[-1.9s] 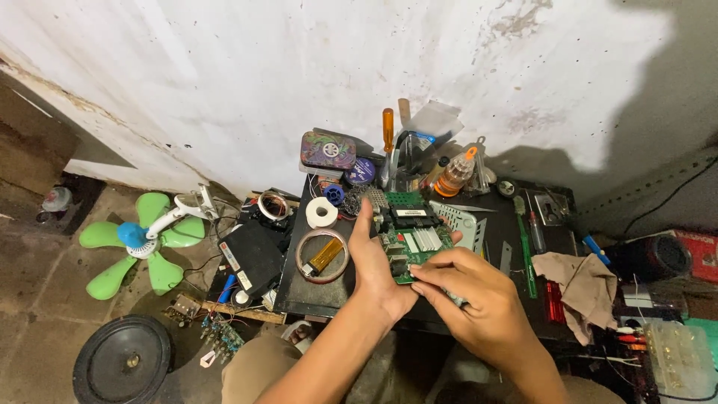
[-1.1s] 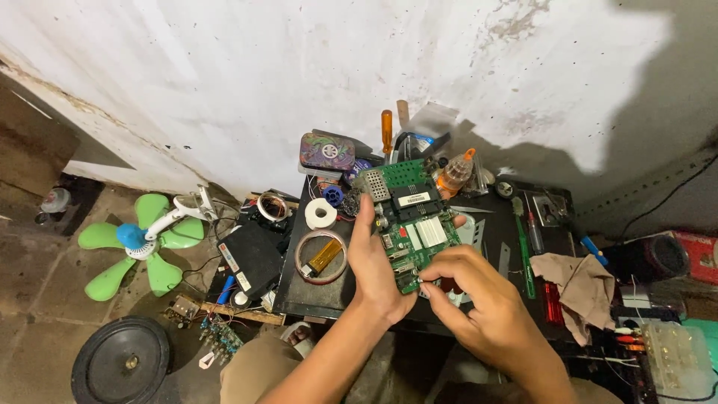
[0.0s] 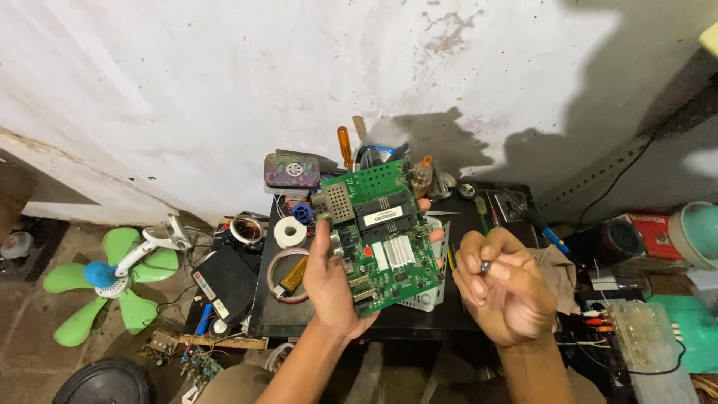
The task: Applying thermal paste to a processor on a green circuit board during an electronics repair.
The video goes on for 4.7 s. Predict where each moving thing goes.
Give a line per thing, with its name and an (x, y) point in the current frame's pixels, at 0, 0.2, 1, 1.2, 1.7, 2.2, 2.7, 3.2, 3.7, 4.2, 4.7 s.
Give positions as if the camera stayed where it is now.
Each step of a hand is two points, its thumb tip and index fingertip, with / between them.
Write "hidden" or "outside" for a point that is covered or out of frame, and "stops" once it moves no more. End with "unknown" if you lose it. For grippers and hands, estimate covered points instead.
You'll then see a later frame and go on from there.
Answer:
green circuit board: (381, 236) (386, 238) (389, 260) (392, 270) stops
small metal electronic component: (485, 267) (485, 264) (425, 256) (428, 255) (449, 255) (434, 265) (434, 267) (423, 266) (421, 273) (421, 278) (421, 278)
left hand: (323, 217)/(388, 181) (324, 217)/(390, 182) (366, 200)/(369, 211) (385, 252)/(390, 254) (387, 264)/(378, 253) (381, 265)/(366, 261) (374, 267)/(355, 268) (408, 272)/(413, 254) (410, 283)/(415, 273) (412, 288)/(414, 280) (413, 287)/(415, 282)
right hand: (493, 272)/(489, 258) (494, 269)/(490, 255) (428, 258)/(429, 250) (430, 259)/(429, 251) (459, 260)/(451, 250) (445, 276)/(441, 264) (444, 278)/(440, 264) (432, 277)/(426, 266) (432, 281)/(426, 271) (431, 287)/(426, 278) (432, 288)/(424, 278)

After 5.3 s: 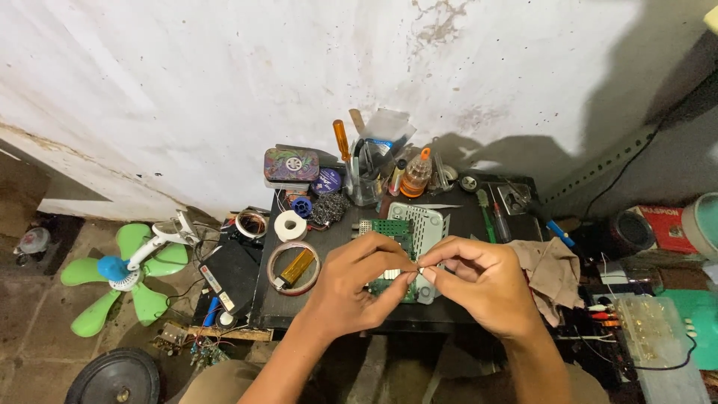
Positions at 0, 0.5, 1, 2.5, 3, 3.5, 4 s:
left hand: (407, 278)/(411, 270) (406, 277)/(410, 268) (406, 280)/(414, 268) (363, 248)/(357, 236) (364, 261)/(355, 247) (364, 265)/(354, 246) (365, 258)/(352, 244)
right hand: (432, 278)/(423, 269) (432, 278)/(425, 269) (433, 274)/(427, 265) (446, 236)/(443, 224) (434, 242)/(433, 242) (434, 247)/(432, 244) (429, 228)/(431, 227)

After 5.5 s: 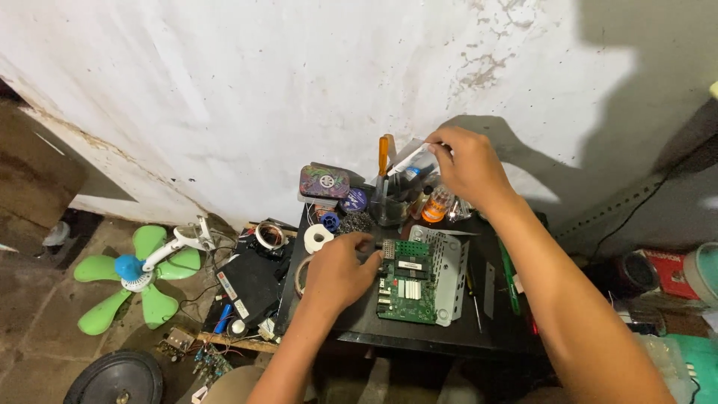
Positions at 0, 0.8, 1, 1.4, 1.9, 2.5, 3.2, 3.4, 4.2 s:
white thermal paste tube: (412, 157) (451, 239) (463, 252) (458, 259) (462, 258) (479, 250) (471, 252) (470, 252) (449, 263)
small white tube cap: (392, 172) (417, 250) (425, 258) (420, 264) (423, 265) (373, 273) hidden hidden hidden
left hand: (375, 257)/(366, 242) (414, 247)/(415, 243) (428, 258)/(426, 258) (415, 260)/(418, 272) (420, 261)/(415, 285) (375, 280)/(368, 274) (359, 300)/(359, 294) (359, 297)/(359, 294) (402, 276)/(407, 278)
right hand: (435, 146)/(428, 143) (479, 237)/(474, 227) (450, 252)/(441, 241) (443, 266)/(434, 250) (452, 260)/(437, 253) (483, 245)/(466, 239) (473, 247)/(457, 242) (473, 247)/(457, 243) (440, 263)/(430, 255)

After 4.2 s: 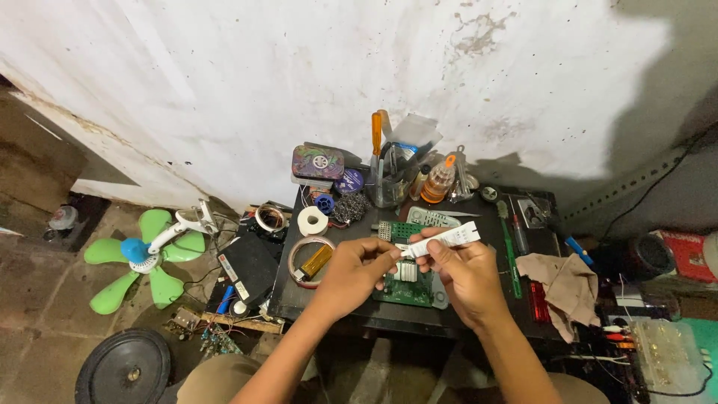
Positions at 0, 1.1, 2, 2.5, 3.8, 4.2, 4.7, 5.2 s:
green circuit board: (405, 267) (405, 267) (405, 267) (405, 267) (410, 271) (414, 271) (414, 269) (439, 266)
white thermal paste tube: (443, 240) (456, 236) (461, 236) (460, 234) (481, 233) (480, 233) (480, 231) (507, 242)
left hand: (393, 255)/(400, 257) (389, 268)/(392, 282) (335, 300)/(323, 302) (337, 307)/(327, 313) (387, 247)/(360, 232) (387, 247)/(365, 236) (392, 244)/(379, 243) (383, 230)/(400, 222)
right hand: (432, 241)/(424, 232) (450, 227)/(433, 235) (454, 225)/(438, 234) (454, 224)/(437, 234) (482, 219)/(455, 226) (482, 219)/(454, 227) (484, 219)/(456, 226) (511, 239)/(485, 229)

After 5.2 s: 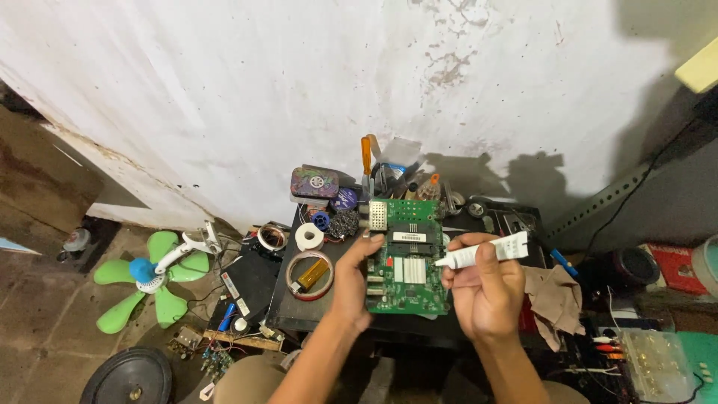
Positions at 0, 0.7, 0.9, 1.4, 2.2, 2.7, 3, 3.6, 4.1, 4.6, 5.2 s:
green circuit board: (406, 257) (387, 254) (376, 250) (370, 246) stops
white thermal paste tube: (484, 251) (461, 250) (445, 265) (418, 278) (417, 278) (417, 278) (418, 278) (420, 277) (420, 277) (424, 274) (429, 271)
left hand: (375, 243)/(391, 237) (339, 226)/(392, 211) (324, 220)/(390, 204) (319, 219)/(389, 206) (322, 221)/(390, 207) (323, 225)/(370, 217) (321, 222)/(391, 208) (321, 223)/(374, 215) (318, 220)/(387, 203) stops
right hand: (486, 249)/(464, 241) (450, 258)/(443, 237) (438, 273)/(425, 257) (404, 288)/(398, 274) (402, 289)/(397, 275) (403, 290)/(398, 276) (404, 288)/(399, 276) (405, 288)/(400, 275) (404, 288)/(399, 275) (413, 283)/(405, 270) (424, 276)/(414, 262)

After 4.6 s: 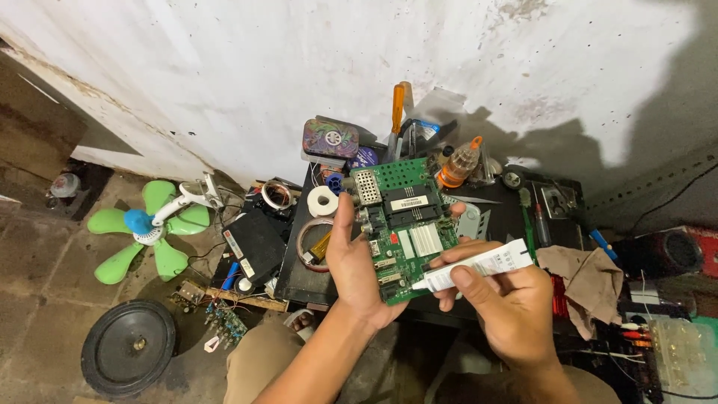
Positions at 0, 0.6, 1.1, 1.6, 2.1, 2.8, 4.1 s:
white thermal paste tube: (473, 266) (478, 260) (573, 233) (488, 277) (468, 276) stops
left hand: (343, 191)/(431, 175) (344, 192)/(430, 174) (347, 193)/(424, 170) (339, 195)/(415, 170) stops
right hand: (460, 276)/(449, 258) (472, 267)/(458, 247) (591, 244)/(567, 214) (476, 290)/(462, 269) (449, 290)/(444, 271) stops

